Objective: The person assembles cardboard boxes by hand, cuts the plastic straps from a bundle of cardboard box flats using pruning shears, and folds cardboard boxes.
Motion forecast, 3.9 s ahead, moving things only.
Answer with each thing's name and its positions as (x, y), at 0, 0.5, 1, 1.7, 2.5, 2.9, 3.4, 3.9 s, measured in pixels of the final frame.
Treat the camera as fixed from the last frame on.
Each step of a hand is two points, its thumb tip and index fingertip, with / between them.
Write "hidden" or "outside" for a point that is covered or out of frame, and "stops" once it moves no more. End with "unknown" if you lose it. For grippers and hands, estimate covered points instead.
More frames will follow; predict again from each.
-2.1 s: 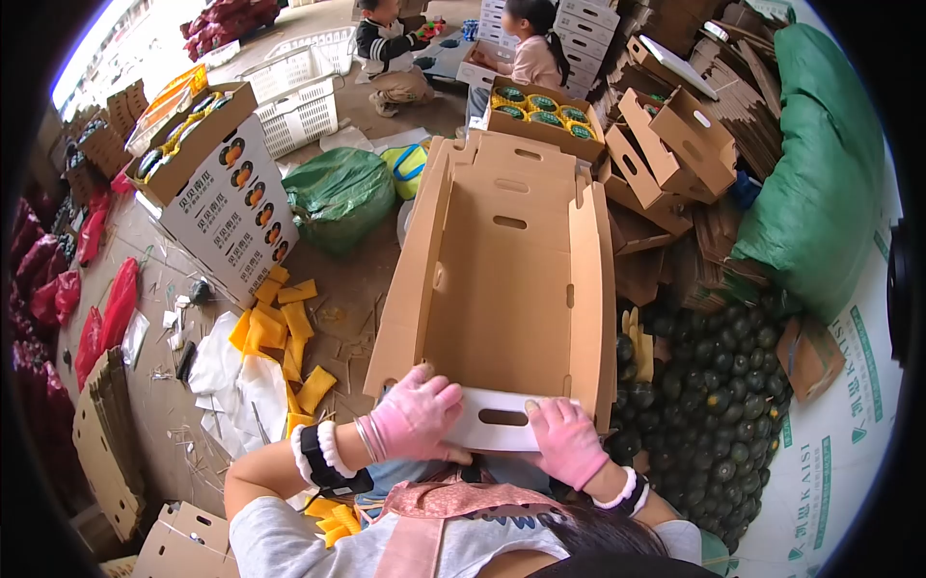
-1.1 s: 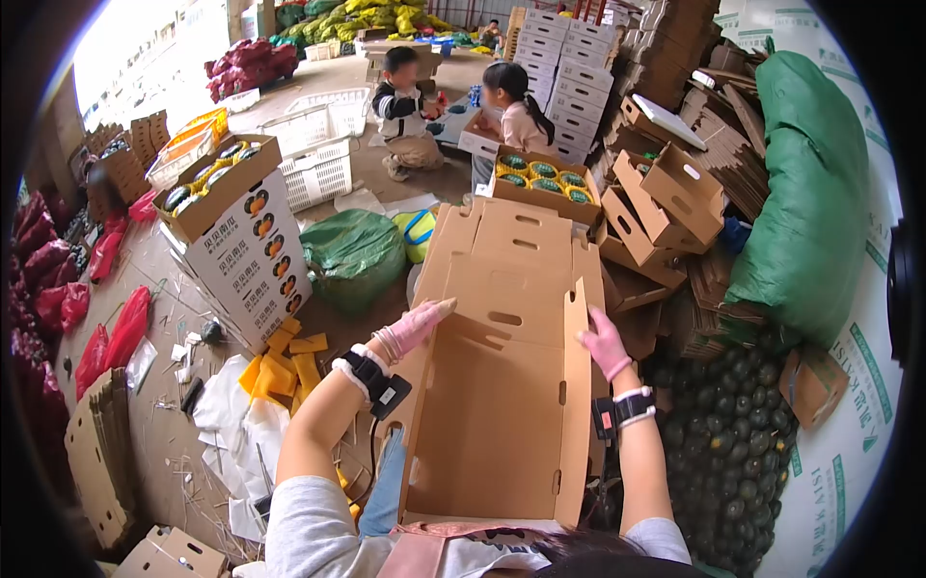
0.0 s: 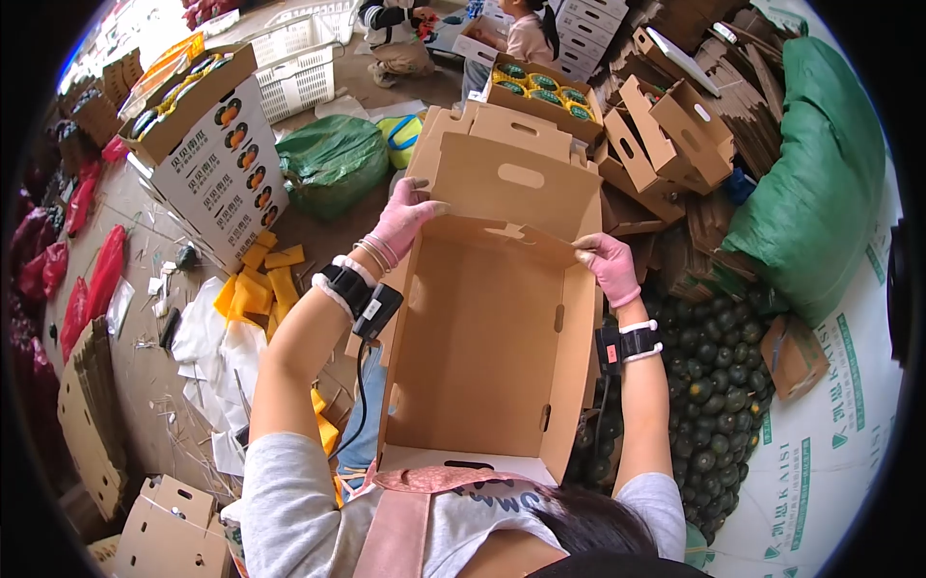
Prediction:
cardboard produce box: (480, 347) (478, 359) (478, 357) (464, 359) (286, 286) (323, 262) (302, 264) (302, 264)
cardboard produce box: (499, 127) (499, 127) (499, 127) (499, 127) (484, 268) (488, 265) (485, 259) (509, 284)
left hand: (437, 201)/(440, 188) (458, 235)/(458, 230) (435, 268)/(447, 234) (396, 228)/(402, 208) (307, 372)/(296, 368) (334, 293)/(330, 301) (397, 301)/(368, 278) (410, 322)/(421, 247)
right hand: (578, 252)/(578, 248) (572, 268)/(564, 245) (554, 300)/(556, 250) (589, 245)/(579, 235) (578, 358)/(609, 326) (576, 353)/(600, 325) (589, 320)/(596, 312) (601, 333)/(596, 326)

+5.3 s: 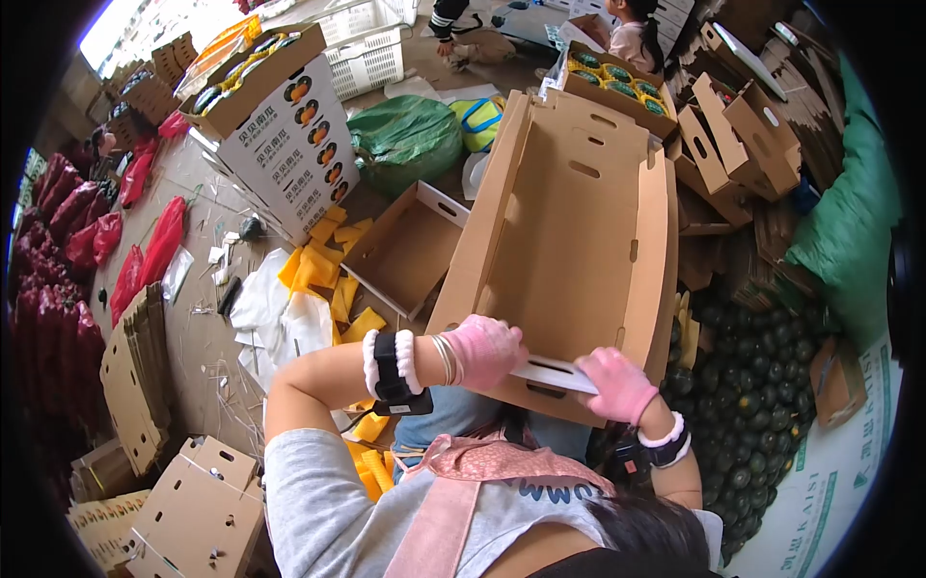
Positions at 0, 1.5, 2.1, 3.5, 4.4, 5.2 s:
cardboard produce box: (567, 260) (560, 327) (548, 352) (575, 208) (587, 206) (618, 253)
green woven sack: (404, 143) (404, 143) (404, 143) (403, 134) (409, 100) (250, 104)
left hand: (498, 388)/(505, 367) (522, 198)/(533, 190) (536, 251)/(552, 221) (405, 160)/(390, 182) (392, 126)/(385, 125) (216, 192)/(204, 170)
right hand: (577, 408)/(580, 377) (667, 254)/(666, 244) (637, 274)/(638, 249) (673, 291)/(666, 294) (671, 292)/(664, 298) (669, 288)/(659, 285)

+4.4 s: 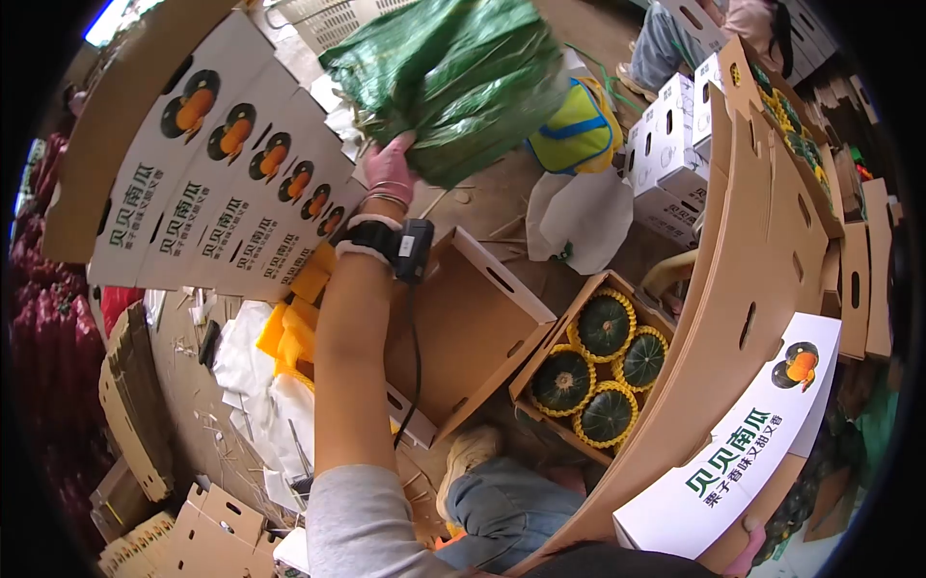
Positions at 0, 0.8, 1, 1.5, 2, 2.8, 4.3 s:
cardboard produce box: (456, 332) (456, 332) (456, 332) (456, 332) (445, 314) (465, 322) (465, 322)
cardboard produce box: (731, 448) (730, 451) (730, 459) (700, 515) outside outside (573, 568)
green woven sack: (446, 79) hidden (125, 474) (196, 477) stops
right hand: (746, 513)/(738, 498) (748, 480)/(740, 461) (748, 486)/(741, 466) (739, 535)/(767, 500) outside outside (722, 510)/(745, 486)

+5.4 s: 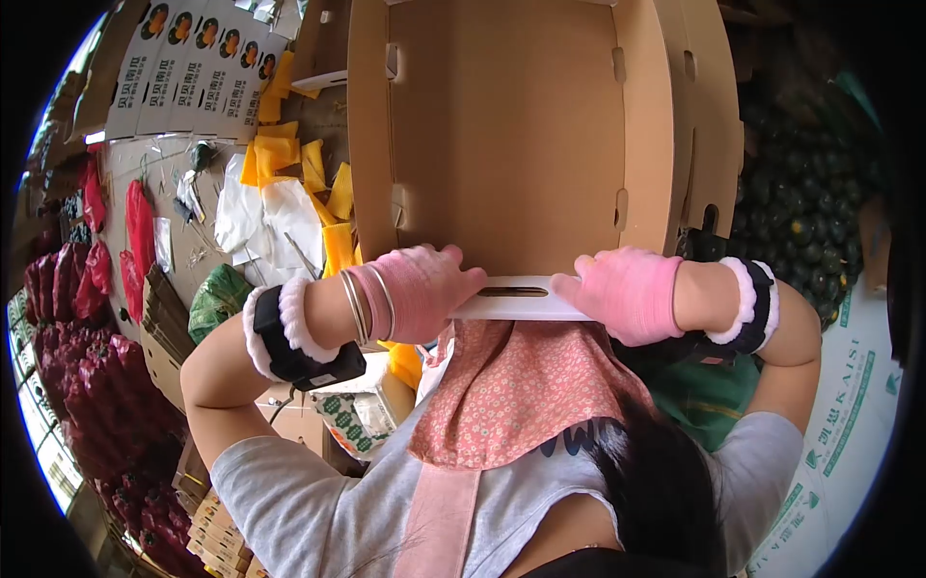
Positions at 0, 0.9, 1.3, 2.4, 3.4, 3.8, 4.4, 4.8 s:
cardboard produce box: (509, 152) (263, 10) (317, 35) (306, 41) stops
cardboard produce box: (706, 123) (706, 123) (706, 123) (564, 7) (530, 141) (561, 51) (553, 67) (552, 80)
left hand: (452, 314)/(463, 287) (246, 93)/(247, 82) (293, 86)/(295, 82) (391, 58)/(384, 33) (265, 151)/(283, 152) (438, 297)/(395, 194) (482, 302)/(497, 286) outside
right hand: (605, 315)/(582, 291) (691, 138)/(728, 94) (679, 141)/(717, 99) (739, 137)/(741, 134) (806, 228)/(794, 209) (720, 239)/(704, 216) (635, 292)/(608, 259) (714, 70)/(716, 37)

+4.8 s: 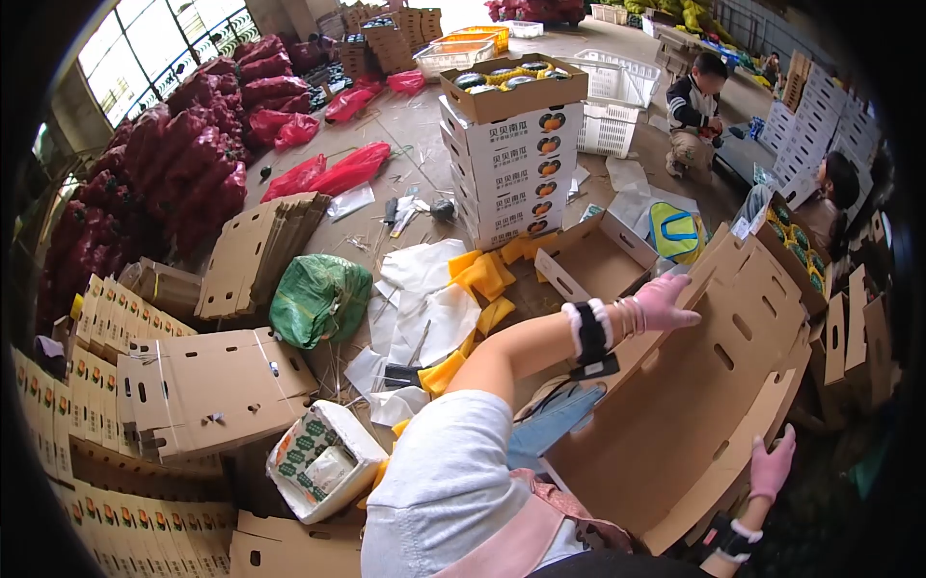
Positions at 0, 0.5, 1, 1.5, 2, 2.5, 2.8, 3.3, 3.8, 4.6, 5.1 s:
cardboard produce box: (680, 405) (691, 415) (682, 421) (658, 434) (660, 448) (705, 363) (720, 224) (643, 180) (633, 226) stops
cardboard produce box: hidden hidden hidden (693, 407) (693, 407) (693, 407) (693, 407) (693, 407) (693, 407) (693, 407) (702, 388)
left hand: (688, 335)/(689, 296) (705, 326)/(702, 309) (707, 319)/(713, 299) (705, 331)/(713, 330) (692, 348)/(705, 338) (631, 443)/(641, 400) (645, 313)/(646, 305) (650, 247)/(643, 245) (648, 263)/(643, 264) (672, 276)/(665, 259) (665, 343)/(647, 319)
right hand: (756, 443)/(770, 424) (766, 407)/(772, 387) (779, 414)/(783, 399) (768, 424)/(764, 397) (741, 406)/(756, 388) (805, 383)/(807, 387) (828, 326)/(836, 307) (758, 448)/(776, 430) (726, 481)/(751, 477) (727, 490)/(751, 484) (747, 478)/(746, 476)

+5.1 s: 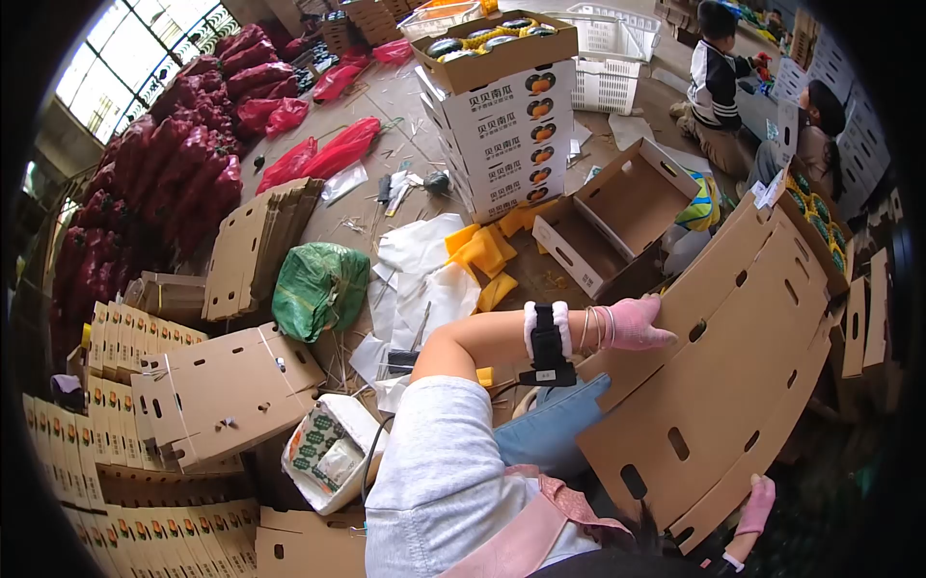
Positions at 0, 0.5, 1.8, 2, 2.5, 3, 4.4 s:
cardboard produce box: (716, 368) (712, 393) (713, 378) (704, 385) (658, 405) (675, 395) (666, 417)
left hand: (672, 341)/(654, 308) (650, 319)/(682, 306) (613, 453)/(638, 432) (569, 482)/(593, 461) (666, 379)/(697, 350) (696, 311)/(698, 299) (687, 339)/(710, 321)
right hand: (755, 477)/(755, 473) (772, 513)/(781, 488) (649, 524)/(697, 509) (607, 537)/(638, 494) (727, 475)/(753, 453) (778, 417)/(776, 409) (740, 402)/(759, 377)

